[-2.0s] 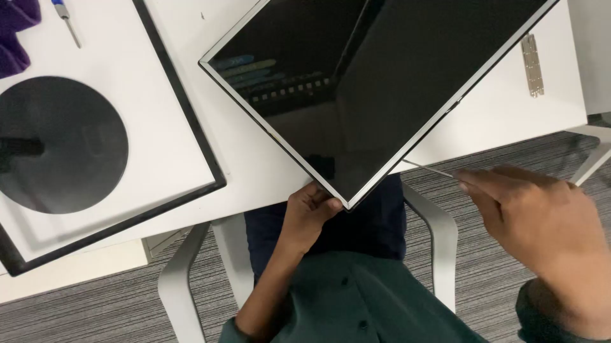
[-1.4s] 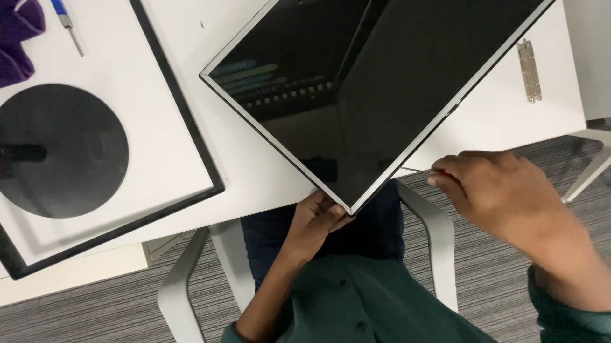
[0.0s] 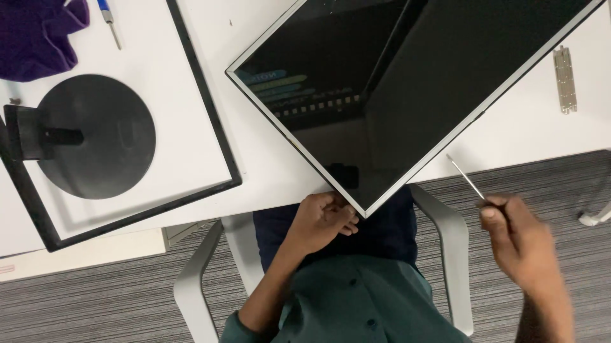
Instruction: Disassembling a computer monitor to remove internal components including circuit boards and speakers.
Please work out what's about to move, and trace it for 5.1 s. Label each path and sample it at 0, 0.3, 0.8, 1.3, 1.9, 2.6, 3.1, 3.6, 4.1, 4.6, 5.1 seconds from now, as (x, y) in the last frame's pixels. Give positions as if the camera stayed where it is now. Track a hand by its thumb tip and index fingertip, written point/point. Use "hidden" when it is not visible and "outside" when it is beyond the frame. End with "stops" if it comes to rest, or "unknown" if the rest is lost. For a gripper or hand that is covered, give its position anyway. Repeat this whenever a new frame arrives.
LCD panel with silver frame: (396, 71) (397, 74) (405, 69) (390, 89) (361, 73) (366, 75) (364, 75) (367, 74) (370, 65) (358, 62) (351, 54)
red-handled screwdriver: (480, 197) (452, 195) (465, 159) (492, 138) (531, 60) (486, 199) (458, 170) (468, 206) (460, 190) (491, 189) (585, 137)
left hand: (350, 209)/(354, 209) (349, 214)/(355, 212) (248, 67)/(232, 55) (276, 163)/(263, 158) (358, 200)/(354, 192) (356, 196)/(360, 195) (354, 195)/(361, 195) (357, 199)/(363, 191) (375, 218)/(377, 203) (375, 195)/(370, 201) (338, 188)/(335, 198)
right hand: (487, 209)/(487, 204) (447, 199)/(438, 206) (441, 156)/(454, 139) (477, 147)/(482, 123) (521, 73)/(531, 44) (486, 211)/(491, 198) (487, 187)/(491, 187) (458, 209)/(459, 199) (456, 196)/(456, 192) (494, 196)/(489, 192) (574, 139)/(578, 143)

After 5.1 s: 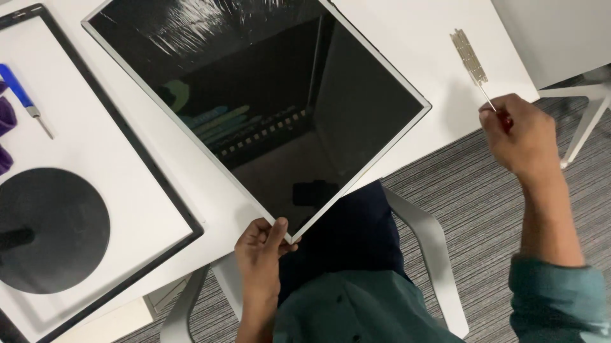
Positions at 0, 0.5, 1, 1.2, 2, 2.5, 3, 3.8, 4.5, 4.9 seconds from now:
LCD panel with silver frame: (258, 91) (258, 90) (262, 91) (263, 93) (265, 102) (265, 106) (265, 104) (265, 104) (259, 95) (255, 93)
red-handled screwdriver: (495, 110) (443, 77) (492, 72) (482, 67) (486, 170) (410, 215) (388, 199) (413, 197) (451, 156) (446, 153)
thin metal screwdriver bit: hidden hidden hidden (474, 58) (417, 156) (380, 187) (367, 183) (375, 190) stops
left hand: (282, 219)/(283, 228) (273, 221)/(279, 226) (278, 223)/(282, 230) (279, 223)/(283, 232) (273, 221)/(280, 229) (273, 220)/(277, 231) (283, 214)/(278, 236) (277, 219)/(253, 243) (327, 216)/(322, 197) (326, 211)/(324, 203)
right hand: (486, 114)/(493, 116) (437, 85)/(442, 78) (470, 83)/(485, 82) (477, 77)/(490, 79) (454, 171)/(450, 167) (412, 205)/(403, 197) (370, 191)/(375, 181) (394, 193)/(397, 183) (455, 163)/(457, 159) (455, 164)/(461, 165)

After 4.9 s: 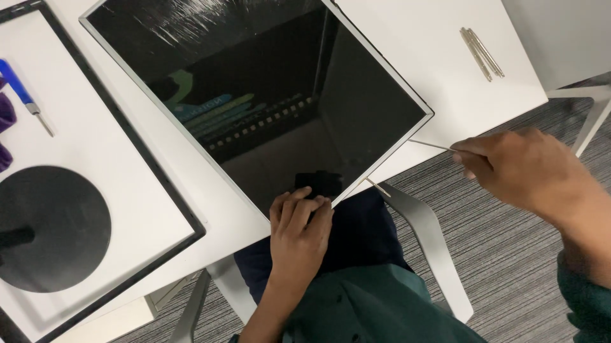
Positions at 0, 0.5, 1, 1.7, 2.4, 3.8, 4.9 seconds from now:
LCD panel with silver frame: (258, 91) (254, 90) (259, 89) (265, 84) (265, 78) (265, 75) (263, 82)
red-handled screwdriver: (453, 150) (425, 135) (437, 159) (431, 157) (422, 156) (506, 124) (470, 61)
left hand: (330, 209)/(328, 201) (329, 207)/(326, 206) (330, 207)/(329, 204) (339, 215)/(320, 192) (377, 178)/(368, 181) (371, 176)/(373, 168) (414, 107)/(392, 85)
right hand: (462, 161)/(469, 163) (436, 138)/(443, 136) (433, 169)/(430, 159) (425, 160)/(419, 152) (418, 160)/(413, 152) (484, 124)/(490, 138) (462, 80)/(474, 80)

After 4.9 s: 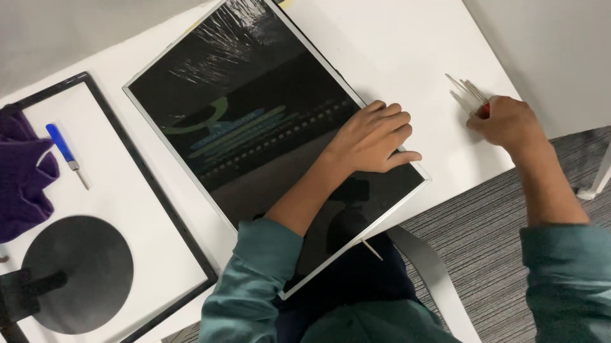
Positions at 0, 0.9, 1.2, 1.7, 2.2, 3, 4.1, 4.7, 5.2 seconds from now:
LCD panel with silver frame: (272, 138) (275, 141) (273, 144) (272, 148) (272, 150) (261, 148) (257, 134) (246, 152) (207, 236)
black monitor rear housing with circuit boards: hidden hidden (351, 103) (351, 103) (351, 103) (351, 103) (351, 103) (331, 104) (284, 243)
red-handled screwdriver: (479, 105) (485, 94) (476, 99) (462, 90) (380, 58) (442, 112) (474, 159) (478, 129) (478, 129)
thin metal screwdriver bit: (371, 250) (371, 250) (371, 250) (371, 250) (371, 250) (371, 250) (481, 142) (490, 114) (490, 114)
thin metal screwdriver bit: (463, 104) (465, 96) (467, 93) (435, 86) (351, 73) (396, 93) stops
left hand: (418, 159)/(395, 137) (416, 149)/(389, 144) (424, 162)/(383, 159) (421, 183)/(379, 168) (421, 181)/(380, 167) (399, 156)/(372, 158) (389, 124)/(362, 133) (390, 146)/(355, 154) (322, 276)/(296, 256)
right hand: (473, 124)/(486, 123) (482, 105)/(487, 105) (474, 107)/(484, 109) (450, 94)/(452, 95) (366, 73)/(369, 71) (423, 101)/(424, 113) (470, 159)/(472, 178) (458, 166)/(444, 125) outside/(369, 303)

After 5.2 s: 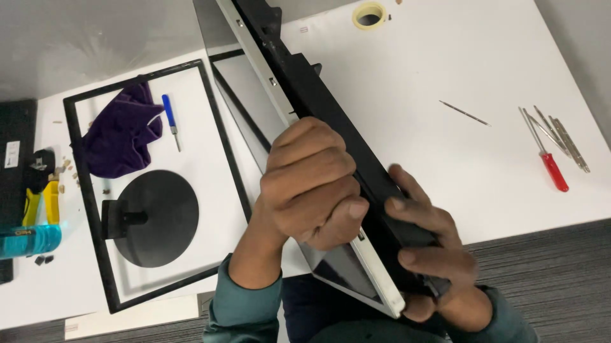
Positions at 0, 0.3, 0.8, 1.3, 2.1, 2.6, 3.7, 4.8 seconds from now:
LCD panel with silver frame: (291, 152) (242, 169) (203, 186) (206, 182) (203, 192) (200, 197) (254, 200) (175, 230)
black monitor rear housing with circuit boards: (353, 152) (302, 180) (272, 186) (267, 177) (257, 182) (264, 185) (280, 205) (314, 171)
left hand: (372, 196)/(350, 191) (320, 246)/(311, 231) (255, 284)/(273, 242) (214, 251)/(247, 186) (190, 247)/(247, 199) (184, 243)/(239, 207) (293, 304)/(267, 208) (181, 310)/(201, 241)
right hand: (418, 313)/(401, 255) (426, 318)/(413, 292) (378, 299)/(380, 304) (355, 281)/(366, 288) (346, 299)/(339, 311) (342, 300)/(340, 311) (360, 300)/(374, 254) (423, 245)/(444, 220)

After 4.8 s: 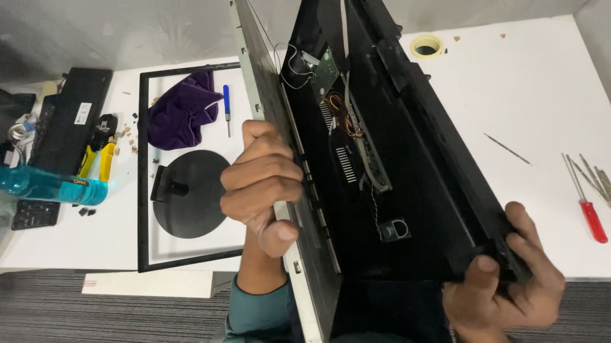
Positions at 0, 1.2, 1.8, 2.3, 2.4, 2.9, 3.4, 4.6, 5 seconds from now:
LCD panel with silver frame: (291, 176) (224, 161) (217, 156) (233, 161) (240, 167) (250, 169) (252, 172) (296, 179) (341, 187)
black monitor rear housing with circuit boards: (401, 162) (426, 140) (428, 142) (437, 150) (439, 153) (424, 157) (421, 156) (439, 152) (439, 152)
left hand: (300, 233)/(295, 200) (44, 192)/(134, 170) (65, 179)/(155, 167) (82, 180)/(173, 172) (92, 192)/(178, 177) (161, 219)/(186, 206) (134, 243)/(193, 217) (222, 199)/(274, 170) (363, 175)/(347, 142)
right hand: (491, 253)/(512, 237) (550, 203)/(558, 183) (558, 200)/(566, 183) (568, 211)/(577, 197) (570, 211)/(583, 198) (565, 217)/(579, 204) (551, 218)/(565, 209) (328, 322)/(349, 261) (354, 250)/(367, 219)

